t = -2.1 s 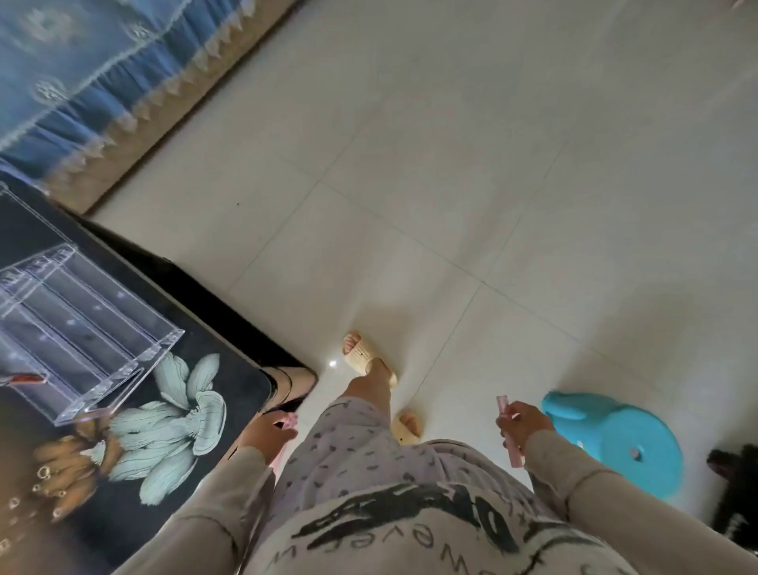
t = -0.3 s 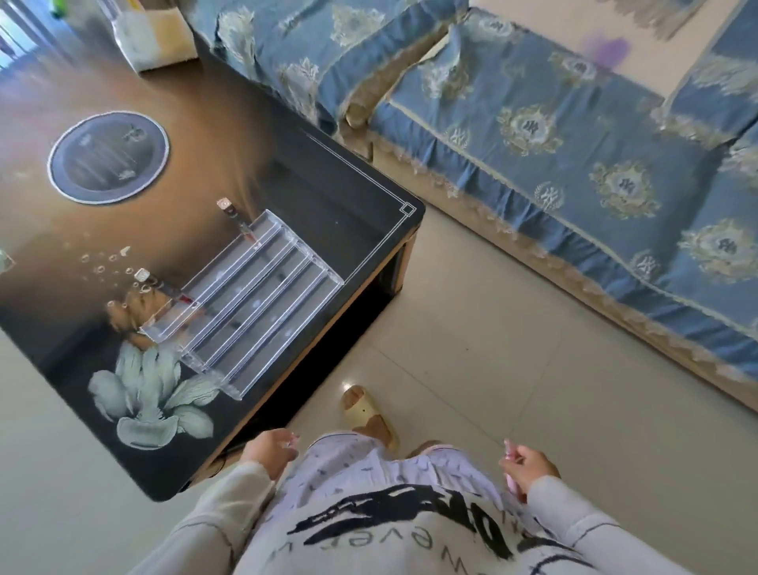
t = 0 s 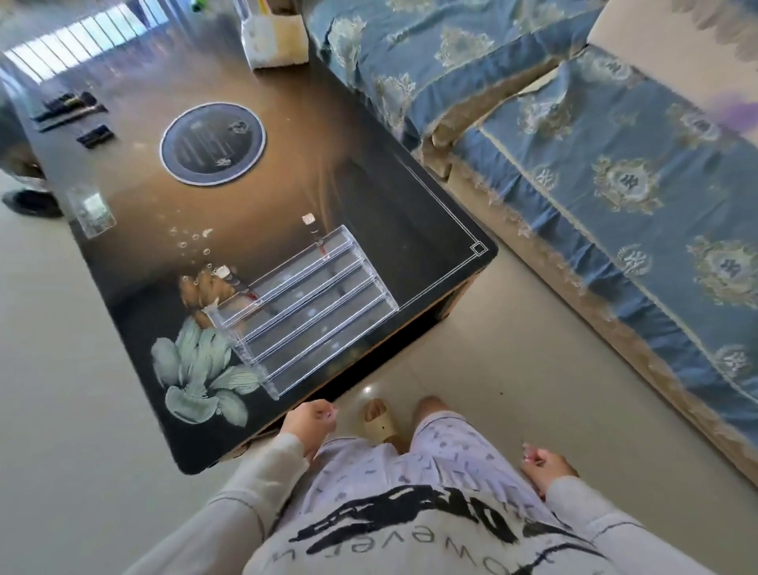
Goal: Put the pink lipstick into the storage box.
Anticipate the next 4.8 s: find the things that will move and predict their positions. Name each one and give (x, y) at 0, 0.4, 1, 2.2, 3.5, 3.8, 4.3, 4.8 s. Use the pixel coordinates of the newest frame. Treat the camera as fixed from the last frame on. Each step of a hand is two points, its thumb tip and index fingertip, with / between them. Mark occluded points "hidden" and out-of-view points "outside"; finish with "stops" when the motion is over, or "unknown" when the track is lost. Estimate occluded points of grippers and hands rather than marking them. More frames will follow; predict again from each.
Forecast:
pink lipstick: (329, 414) (296, 453) (306, 411) (247, 306) (252, 308) stops
pink lipstick: (529, 455) (489, 351) (440, 307) (326, 257) stops
left hand: (332, 412)/(335, 413) (298, 464)/(299, 454) (304, 394)/(298, 386) (256, 306)/(248, 300) (258, 306)/(254, 304) (259, 309)/(255, 306) (257, 315)/(250, 309) (261, 345)/(257, 340)
right hand: (522, 460)/(524, 465) (484, 354)/(487, 355) (432, 306)/(431, 307) (323, 258)/(321, 257) (323, 264)/(325, 257) (324, 262)/(328, 263) (324, 265)/(327, 263) (355, 278)/(354, 269)

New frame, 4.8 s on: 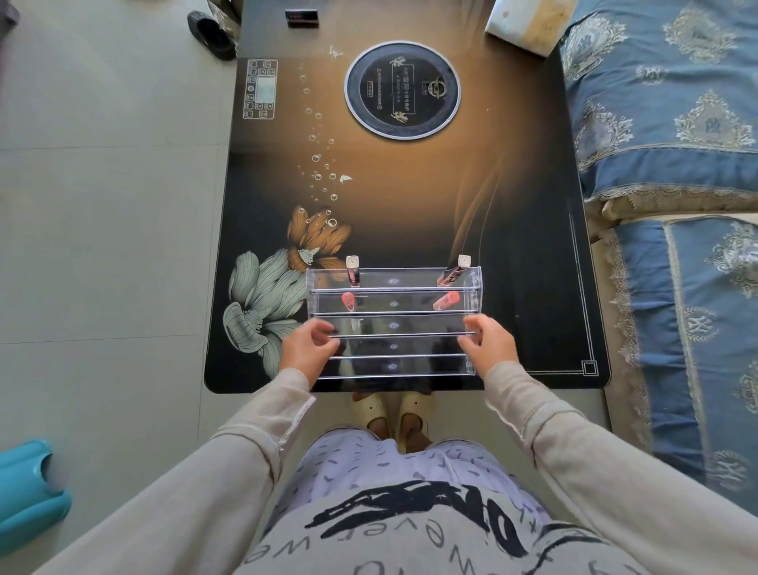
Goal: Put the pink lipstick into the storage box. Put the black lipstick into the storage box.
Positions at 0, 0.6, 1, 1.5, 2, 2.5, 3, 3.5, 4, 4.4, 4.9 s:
left hand: (336, 341)/(335, 331) (286, 438)/(294, 442) (295, 477)/(301, 477) outside outside outside outside outside outside outside outside
right hand: (459, 336)/(462, 322) (499, 446)/(495, 442) (494, 417)/(489, 422) (466, 421)/(468, 437) (383, 466)/(386, 488) (306, 502)/(311, 500) (208, 462)/(199, 474) (130, 374)/(125, 382) (100, 345)/(103, 350) (104, 274)/(110, 282) (136, 124)/(127, 124)

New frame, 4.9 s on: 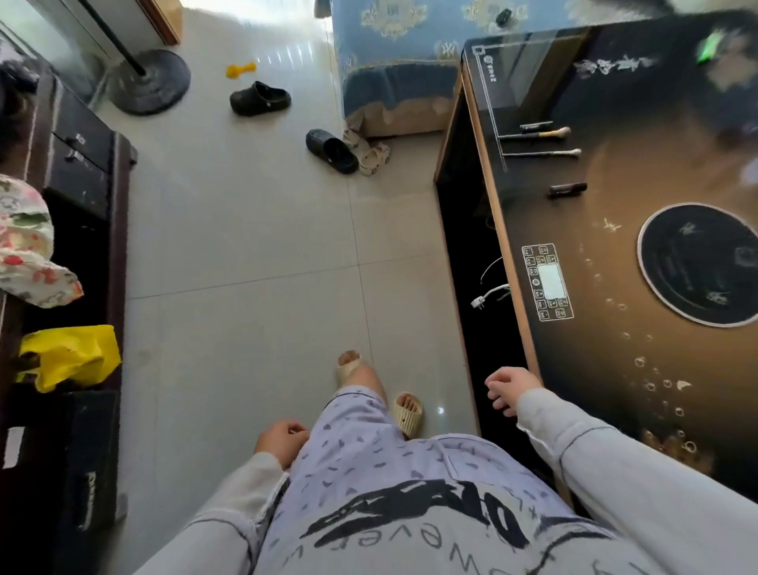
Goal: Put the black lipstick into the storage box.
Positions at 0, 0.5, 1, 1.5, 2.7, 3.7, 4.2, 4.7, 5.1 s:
black lipstick: (535, 126) (535, 126) (535, 126) (535, 126) (524, 117) (503, 149) (486, 287) (529, 440) outside
black lipstick: (567, 190) (567, 190) (567, 190) (567, 190) (550, 198) (416, 285) (363, 425) (358, 537) outside
left hand: (304, 437)/(313, 443) (309, 248)/(315, 244) (350, 174)/(357, 172) (435, 125)/(439, 129) (520, 121)/(514, 112) (501, 154)/(502, 141) (487, 286)/(487, 282) (531, 442)/(533, 432) outside
right hand: (494, 386)/(484, 386) (481, 343)/(474, 337) (470, 282)/(466, 270) (511, 228)/(508, 214) (536, 197)/(531, 209) (408, 277)/(400, 283) (353, 412)/(350, 414) (354, 517)/(349, 520) outside

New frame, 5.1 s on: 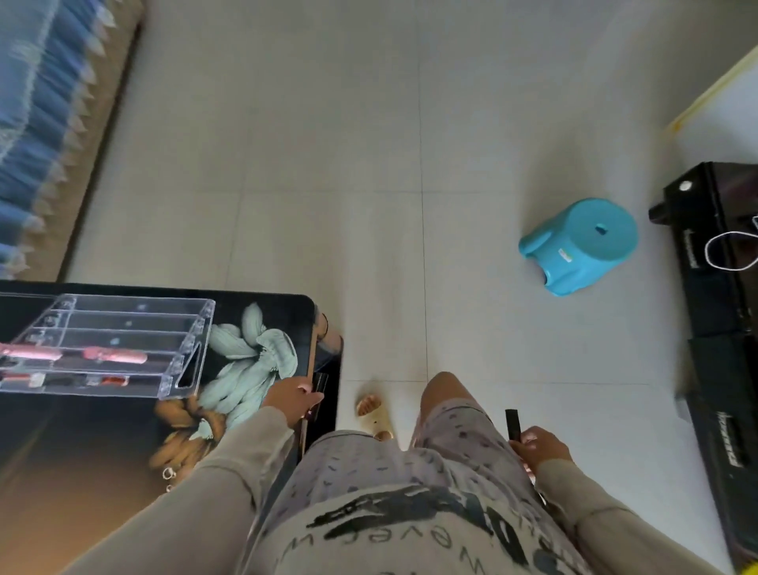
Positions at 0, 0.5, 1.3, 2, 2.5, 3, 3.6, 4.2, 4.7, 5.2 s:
black lipstick: (317, 394) (330, 327) (299, 226) (227, 193) (246, 204) (176, 259) (180, 246) (127, 298) (117, 338) (124, 338)
black lipstick: (514, 430) (500, 272) (429, 132) (260, 59) (153, 87) (94, 155) (17, 228) outside (3, 324) (24, 337)
left hand: (318, 391)/(306, 396) (330, 324)/(321, 331) (299, 233)/(303, 232) (236, 206)/(229, 196) (255, 211)/(254, 204) (174, 258)/(187, 268) (180, 249)/(190, 251) (131, 299)/(135, 296) (118, 334)/(124, 343) (124, 334)/(131, 345)
right hand: (510, 446)/(518, 447) (499, 290)/(505, 289) (434, 146)/(441, 150) (276, 76)/(278, 67) (172, 93)/(170, 90) (113, 156)/(120, 154) (42, 222)/(20, 218) (32, 283)/(11, 284) (30, 322)/(25, 329) (43, 333)/(41, 345)

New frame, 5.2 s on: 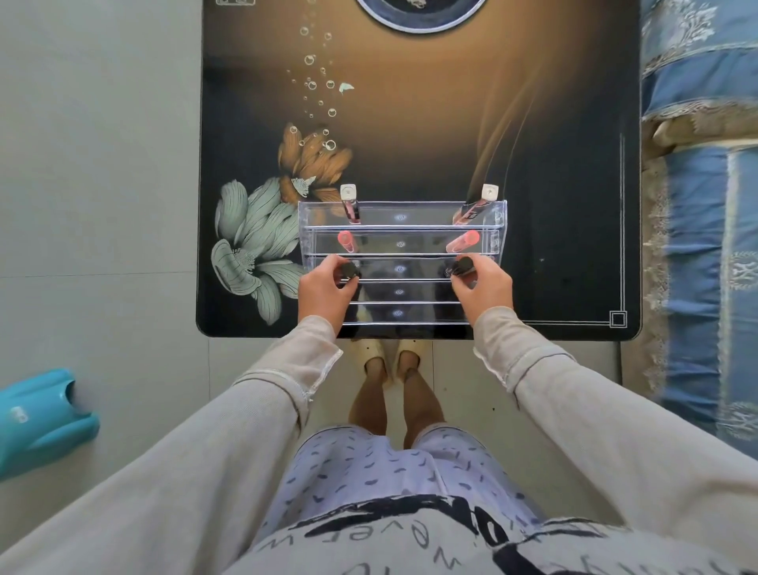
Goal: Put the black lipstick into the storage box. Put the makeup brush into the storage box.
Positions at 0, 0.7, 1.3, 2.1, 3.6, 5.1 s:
left hand: (353, 276)/(347, 265) (357, 277)/(350, 267) (304, 325)/(301, 328) (262, 466)/(272, 468) outside outside
right hand: (452, 275)/(457, 262) (446, 279)/(451, 266) (476, 338)/(483, 314) (470, 367)/(466, 366) (247, 403)/(240, 411) (45, 207)/(55, 211)

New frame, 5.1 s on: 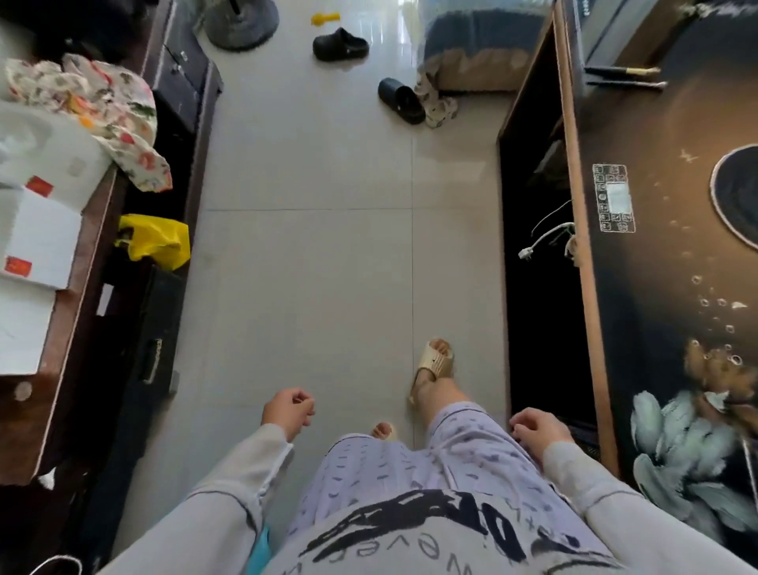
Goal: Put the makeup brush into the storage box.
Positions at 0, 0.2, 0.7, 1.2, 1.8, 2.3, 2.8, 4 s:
thick makeup brush with gold ferrule: (623, 71) (623, 71) (623, 71) (623, 71) (623, 71) (623, 71) (623, 71) (555, 15)
thin makeup brush: (627, 84) (627, 84) (627, 84) (627, 84) (627, 84) (627, 84) (627, 84) (577, 118)
left hand: (303, 407)/(310, 407) (321, 367)/(329, 365) (370, 241)/(379, 235) (401, 94)/(410, 84) (464, 52)/(474, 41) (546, 14)/(554, 7) (616, 47)/(612, 51) (555, 14)/(551, 23)
right hand: (520, 429)/(511, 428) (520, 361)/(510, 360) (557, 227)/(549, 221) (548, 196)/(541, 185) (579, 133)/(578, 117) (600, 123)/(603, 104) (629, 83)/(629, 77) (582, 113)/(581, 114)

